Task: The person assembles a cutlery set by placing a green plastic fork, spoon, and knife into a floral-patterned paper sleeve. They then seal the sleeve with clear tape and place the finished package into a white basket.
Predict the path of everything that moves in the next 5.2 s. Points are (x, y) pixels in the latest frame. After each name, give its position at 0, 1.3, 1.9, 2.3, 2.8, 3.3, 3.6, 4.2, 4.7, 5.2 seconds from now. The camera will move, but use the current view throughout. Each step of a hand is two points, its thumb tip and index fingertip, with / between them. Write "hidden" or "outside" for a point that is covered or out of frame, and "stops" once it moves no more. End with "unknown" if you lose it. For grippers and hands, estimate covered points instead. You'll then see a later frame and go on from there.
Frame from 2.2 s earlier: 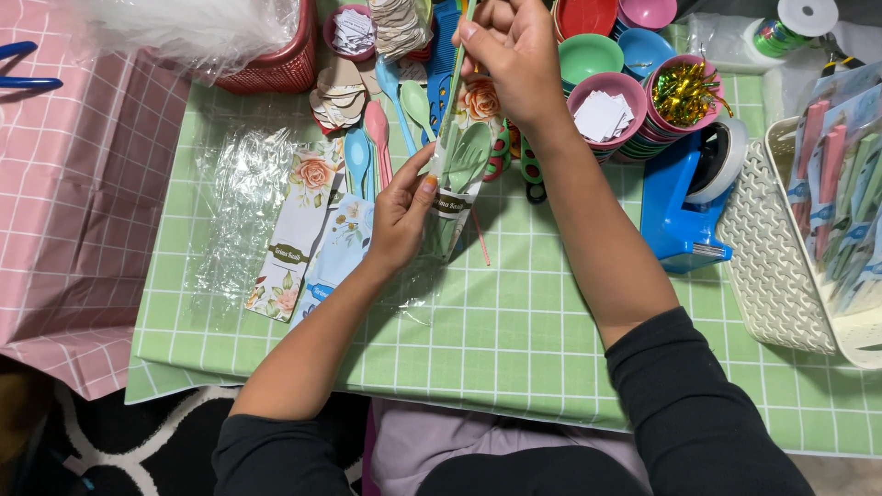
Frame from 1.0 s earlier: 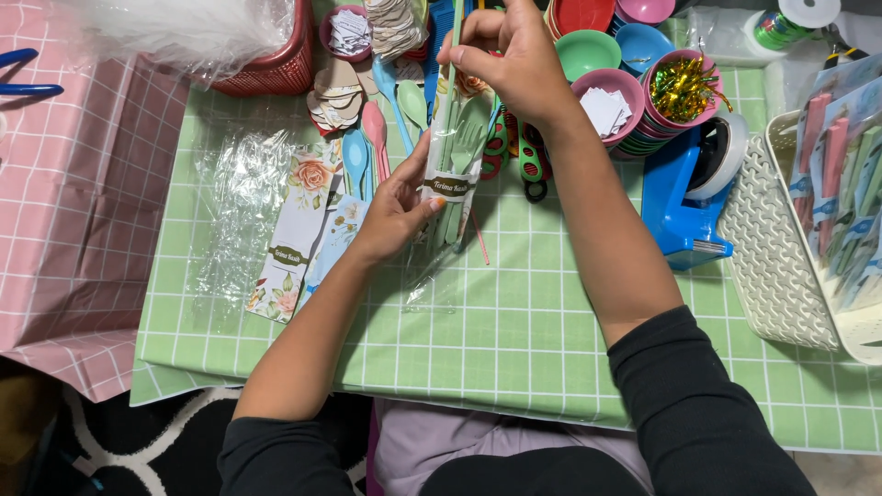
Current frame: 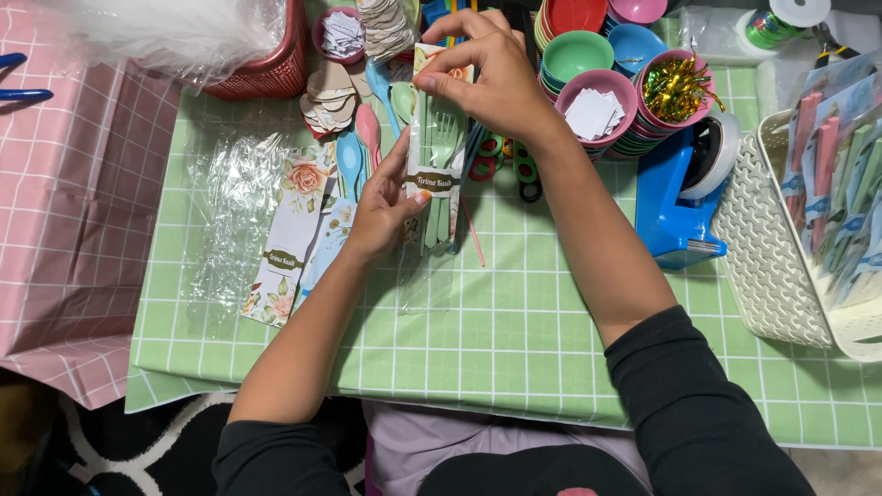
floral paper sleeve with green cutlery in clear wrapper: (437, 152) (428, 172) (424, 157) (426, 144) (417, 154) (471, 99) (500, 74) (500, 119) (499, 127) (485, 133)
green plastic chopsticks: (422, 135) (413, 160) (409, 149) (411, 138) (401, 148) (455, 84) (483, 56) hidden hidden hidden
left hand: (429, 199)/(407, 131) (403, 166)/(406, 142) (427, 178)/(418, 156) (420, 172)/(417, 151) (400, 164)/(401, 144) (457, 97)/(445, 64) (486, 68)/(469, 45) (482, 88)/(478, 77) (468, 71)/(464, 58) (450, 62)/(454, 60)
right hand: (416, 80)/(419, 84) (431, 94)/(426, 80) (427, 81)/(426, 70) (435, 65)/(434, 49) (422, 117)/(407, 66) (493, 67)/outside (524, 31)/outside (536, 34)/(524, 24) (515, 75)/(494, 12) (495, 64)/(499, 58)

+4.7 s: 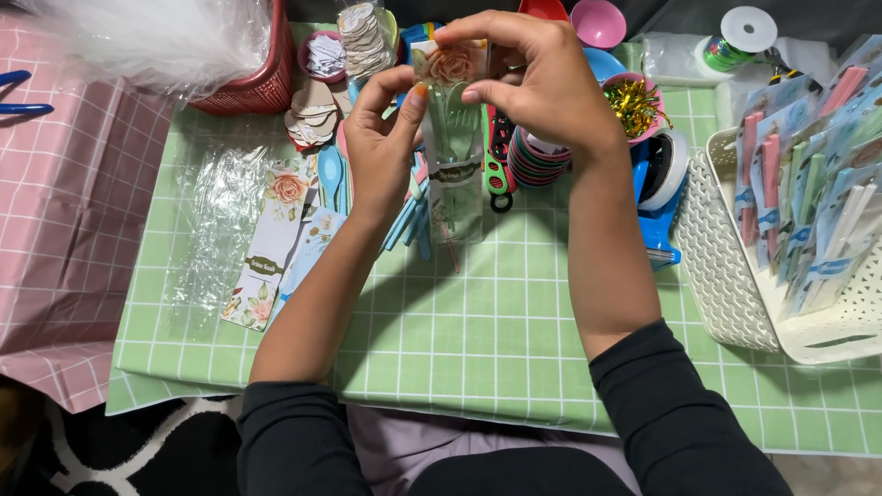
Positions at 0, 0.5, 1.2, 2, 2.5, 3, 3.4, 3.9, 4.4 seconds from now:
floral paper sleeve with green cutlery in clear wrapper: (453, 141) (440, 146) (444, 163) (459, 136) (478, 178) (498, 267) (493, 316) (490, 307) (488, 299)
green plastic chopsticks: hidden hidden hidden hidden (461, 168) (484, 270) (481, 315) (481, 306) (478, 300)
left hand: (422, 90)/(421, 79) (405, 82)/(410, 80) (411, 90)/(423, 92) (466, 139)/(456, 97) (487, 178)/(478, 161) (507, 263)/(498, 234) (475, 226)/(474, 224) (483, 236)/(472, 209) (464, 223)/(460, 217)
right hand: (467, 94)/(440, 39) (447, 84)/(447, 79) (463, 123)/(442, 99) (474, 65)/(481, 65) (547, 5)/outside (511, 170)/(505, 199) (495, 215)/(493, 247) (508, 215)/(491, 214) (505, 218)/(506, 214)

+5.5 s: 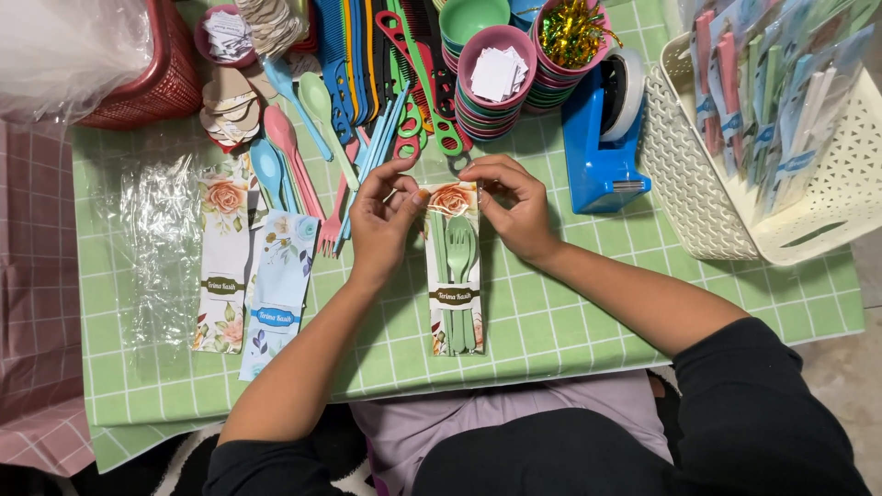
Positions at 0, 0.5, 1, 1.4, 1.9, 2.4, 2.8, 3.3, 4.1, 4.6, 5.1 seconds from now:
floral paper sleeve with green cutlery in clear wrapper: (453, 269) (446, 274) (433, 271) (428, 268) (438, 262) (455, 239) (460, 253) (467, 241) (466, 257) stops
green plastic chopsticks: (442, 271) (434, 274) (420, 271) (418, 269) (427, 265) (444, 244) hidden hidden hidden hidden hidden
left hand: (424, 193)/(408, 161) (428, 193)/(413, 169) (416, 186)/(399, 170) (412, 182)/(396, 170) (425, 189)/(421, 177) (437, 198)/(415, 153) (441, 220)/(441, 182) (424, 192)/(434, 211) (433, 206)/(441, 203) (425, 205)/(434, 205) (431, 204)/(442, 205)
right hand: (470, 189)/(462, 176) (468, 198)/(469, 186) (472, 194)/(456, 184) (460, 194)/(451, 191) (462, 181)/(456, 193) (472, 175)/(481, 186) (456, 205)/(446, 177) (440, 245)/(431, 221) (648, 163)/(658, 122) (630, 168)/(651, 120) (632, 157)/(652, 130)

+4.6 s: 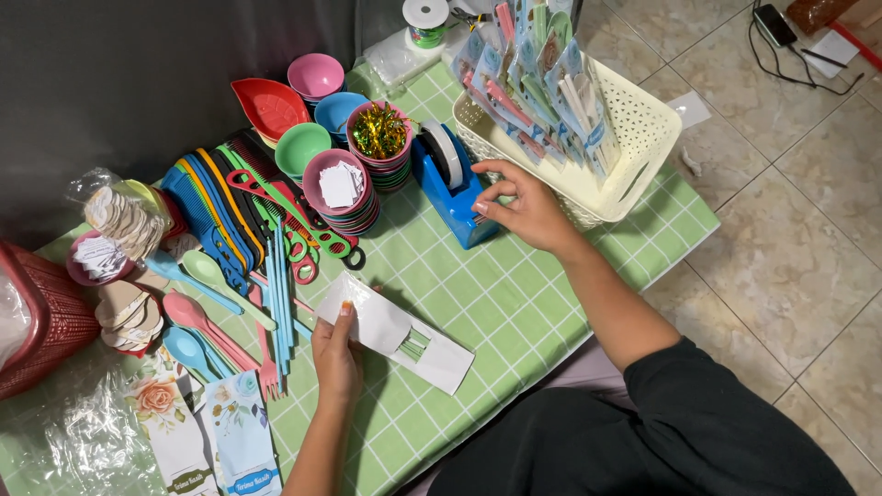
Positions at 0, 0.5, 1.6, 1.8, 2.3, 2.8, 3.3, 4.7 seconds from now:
left hand: (343, 309)/(351, 304) (347, 307)/(357, 301) (356, 302)/(367, 299) (357, 302)/(370, 298) (358, 303)/(372, 300) (360, 302)/(374, 303) stops
right hand: (478, 207)/(473, 167) (472, 202)/(475, 176) (485, 219)/(484, 157) (487, 216)/(489, 153) (486, 227)/(486, 175) (482, 223)/(477, 211) (481, 222)/(482, 216) (487, 240)/(499, 181)

